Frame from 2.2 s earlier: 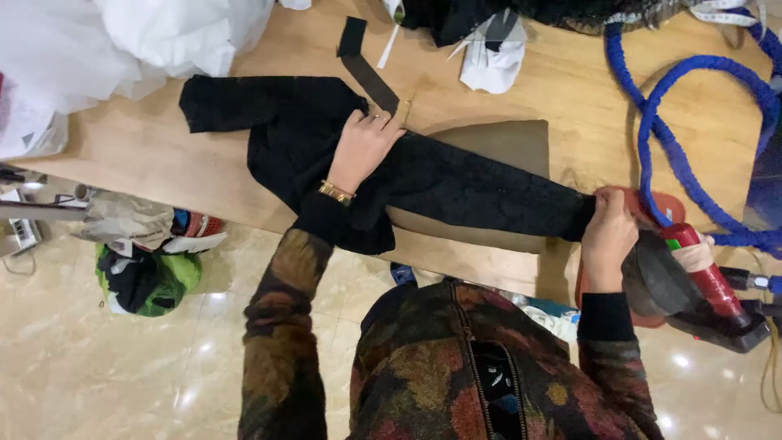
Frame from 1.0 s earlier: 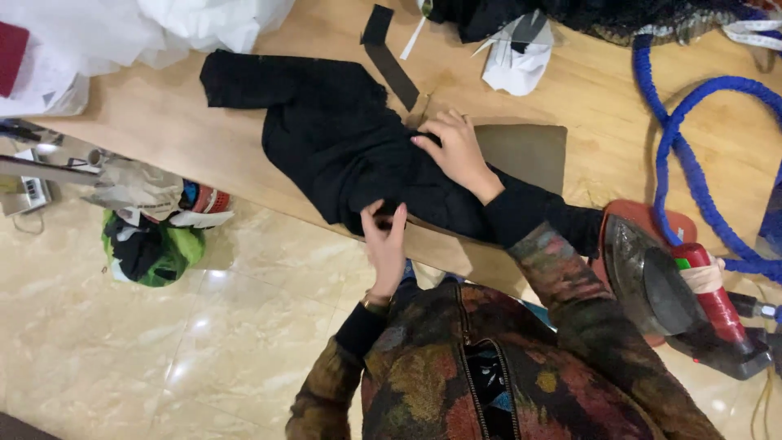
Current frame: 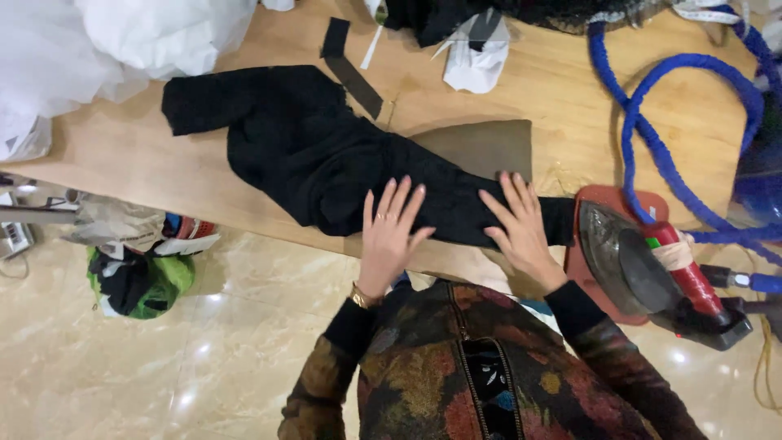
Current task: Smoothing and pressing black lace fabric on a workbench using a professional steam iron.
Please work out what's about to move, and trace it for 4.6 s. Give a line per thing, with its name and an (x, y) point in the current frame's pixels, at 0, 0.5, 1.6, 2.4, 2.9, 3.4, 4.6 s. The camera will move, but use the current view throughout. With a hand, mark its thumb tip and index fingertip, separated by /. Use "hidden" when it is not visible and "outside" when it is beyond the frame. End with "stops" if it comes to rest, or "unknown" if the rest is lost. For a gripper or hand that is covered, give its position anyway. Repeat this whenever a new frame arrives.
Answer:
black lace garment: (348, 159) (356, 163) (350, 162) (337, 156) (319, 156) (321, 155) (353, 161)
steam iron with red handle and blue hose: (654, 269) (653, 265) (591, 258) (517, 228) (431, 197) (441, 201) (648, 294)
left hand: (437, 229)/(424, 187) (488, 233)/(474, 199) (449, 190)/(448, 193) (396, 197)/(393, 180) (327, 163)/(323, 142) (285, 197)/(263, 184) (455, 171)/(449, 177)
right hand: (484, 229)/(480, 191) (629, 247)/(663, 205) (560, 243)/(563, 213) (483, 218)/(493, 192) (387, 184)/(406, 166) (399, 186)/(420, 173) (630, 276)/(642, 273)

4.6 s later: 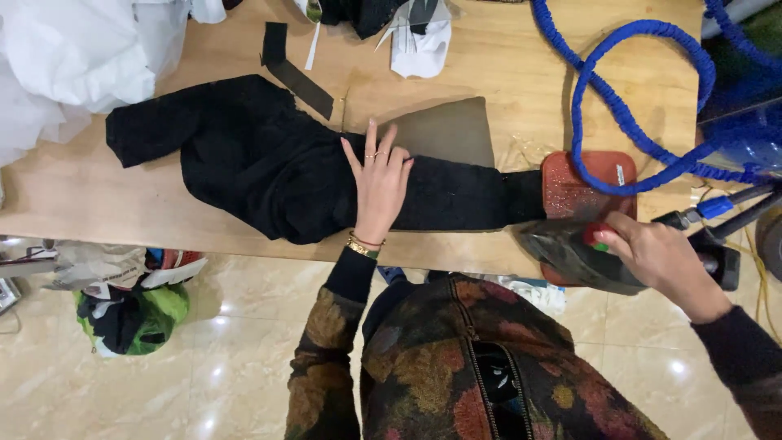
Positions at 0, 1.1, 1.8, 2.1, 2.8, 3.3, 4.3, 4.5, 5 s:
black lace garment: (305, 165) (293, 166) (297, 165) (293, 164) (293, 161) (285, 164) (278, 164) (279, 164) (288, 163)
steam iron with red handle and blue hose: (617, 253) (619, 240) (619, 240) (617, 234) (558, 197) (433, 181) (395, 179) (453, 178) (574, 204)
left hand: (410, 159)/(405, 167) (487, 207)/(480, 162) (371, 187)/(357, 152) (425, 201)/(411, 163) (388, 197)/(367, 161) (334, 191)/(323, 161) (245, 213)/(272, 168) (247, 209)/(272, 168) (288, 189)/(292, 162)
right hand: (599, 237)/(612, 232) (570, 183)/(588, 162) (497, 162)/(504, 160) (585, 220)/(628, 182) (539, 199)/(556, 169) (402, 189)/(421, 163) (359, 187)/(384, 160) (420, 184)/(445, 160) (562, 191)/(578, 173)

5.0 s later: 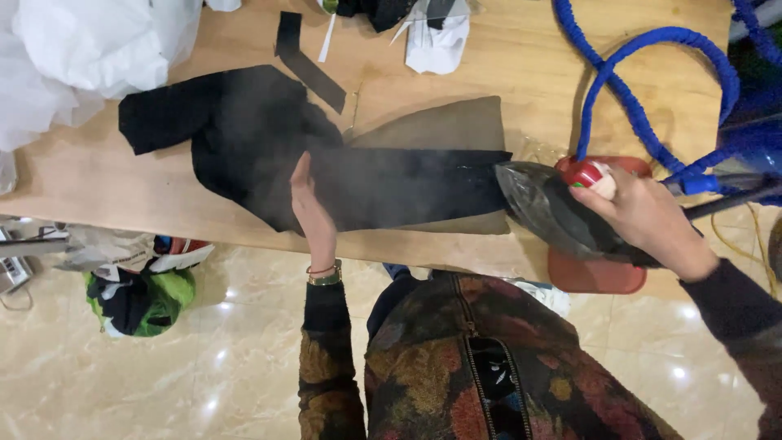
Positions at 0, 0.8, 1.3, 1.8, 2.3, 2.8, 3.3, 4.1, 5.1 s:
black lace garment: (299, 156) (312, 159) (310, 161) (315, 163) (308, 161) (310, 159) (304, 163) stops
steam iron with red handle and blue hose: (589, 210) (645, 238) (648, 246) (648, 246) (648, 246) (648, 246) (635, 241) (513, 160) (610, 231)
left hand: (299, 183)/(303, 155) (508, 176)/(500, 173) (460, 169)/(463, 165) (478, 198)/(477, 160) (403, 144)/(413, 148) (403, 176)/(411, 180) (458, 201)/(460, 163) (431, 207)/(409, 175) (441, 214)/(413, 172)
right hand: (577, 196)/(595, 178) (609, 216)/(649, 183) (492, 195)/(493, 189) (504, 206)/(520, 172) (478, 154)/(476, 150) (522, 155)/(522, 144) (610, 228)/(647, 178) (482, 141)/(514, 127) (597, 217)/(629, 203)

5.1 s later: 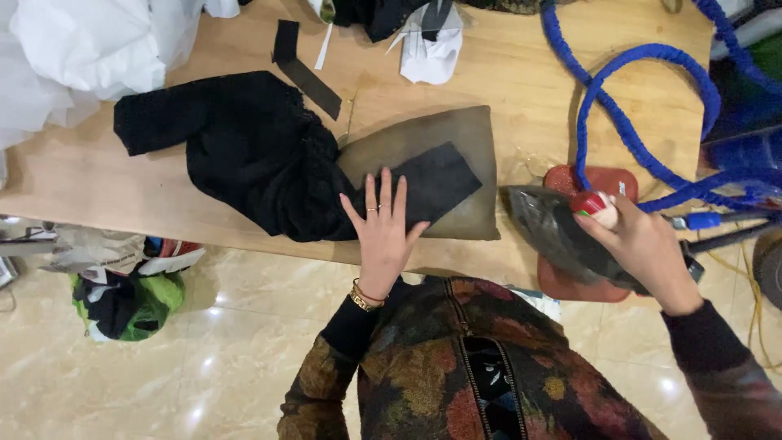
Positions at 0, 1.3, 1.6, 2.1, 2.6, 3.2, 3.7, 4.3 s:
black lace garment: (293, 163) (236, 168) (252, 168) (299, 143) (307, 131) (312, 137) (321, 156) (315, 159)
steam iron with red handle and blue hose: (593, 238) (610, 247) stops
left hand: (430, 220)/(403, 178) (324, 221)/(263, 202) (305, 219)/(257, 193) (201, 165)/(209, 151) (298, 163)/(269, 141) (254, 174)/(259, 177) (319, 209)/(322, 199) (373, 178)/(349, 137)
right hand: (581, 226)/(612, 212) (191, 144)/(166, 107) (216, 112)/(218, 108) (513, 142)/(497, 139) (503, 84)/(530, 79) (536, 132)/(523, 116) (539, 161)/(547, 143) (665, 134)/(673, 130)

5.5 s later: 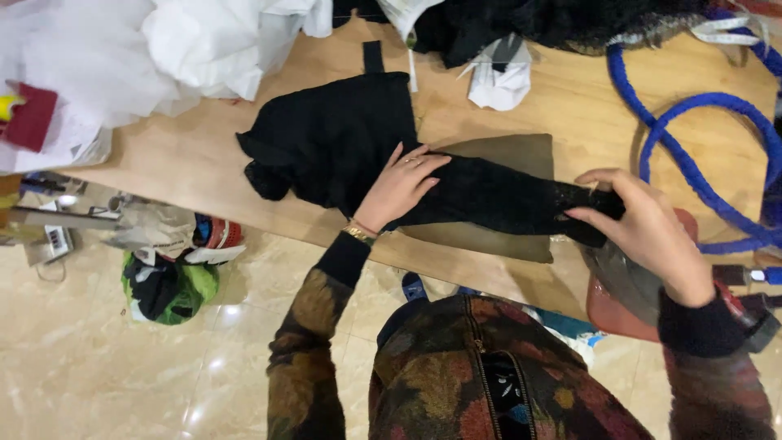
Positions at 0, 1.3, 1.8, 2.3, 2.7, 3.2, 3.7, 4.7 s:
black lace garment: (391, 165) (385, 179) (383, 184) (390, 186) (390, 186) (397, 186) (396, 183) (386, 185)
steam iron with red handle and blue hose: (678, 279) (678, 279) (678, 279) (678, 279) (678, 279) (678, 279) (666, 274) (521, 205)
left hand: (435, 181)/(450, 161) (455, 221)/(454, 201) (520, 294)/(535, 256) (469, 235)/(447, 194) (463, 229)/(444, 190) (480, 232)/(461, 190) (494, 226)/(472, 191) (409, 215)/(400, 198)
right hand: (572, 218)/(583, 182) (562, 187)/(567, 175) (579, 164)/(591, 150) (528, 202)/(540, 162) (519, 214)/(540, 165) (582, 237)/(613, 191) (658, 273)/(675, 231) (489, 209)/(503, 189)

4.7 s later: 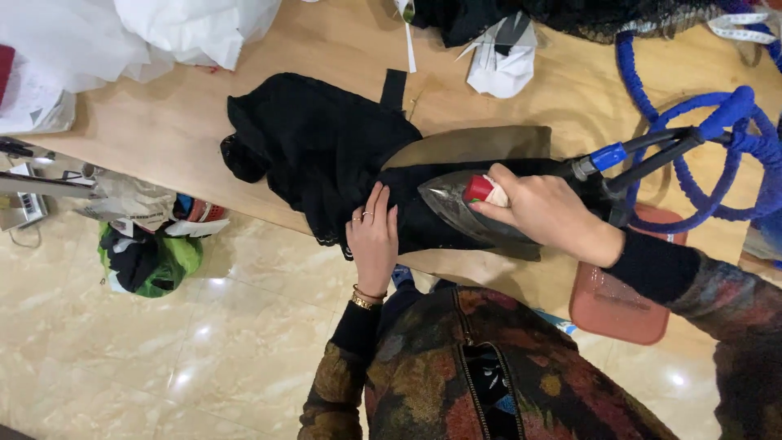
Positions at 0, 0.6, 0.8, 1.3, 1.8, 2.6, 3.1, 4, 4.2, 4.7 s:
steam iron with red handle and blue hose: (513, 205) (498, 205) (476, 196) (551, 208) (646, 266) (670, 299) stops
left hand: (396, 206)/(387, 188) (381, 200)/(376, 188) (379, 198)/(371, 187) (387, 190)/(375, 176) (484, 217)/(478, 180) (422, 178)/(415, 174) (417, 182)/(405, 159) (461, 222)/(443, 180) (456, 222)/(433, 181) (405, 187)/(398, 185)
right hand: (479, 207)/(495, 186) (464, 207)/(483, 186) (438, 192)/(455, 172) (522, 198)/(546, 179) (636, 236)/(644, 217) (591, 216)/(606, 192) (519, 172)/(525, 173) (548, 197)/(562, 193) (566, 198)/(564, 217) (559, 183)/(567, 180)

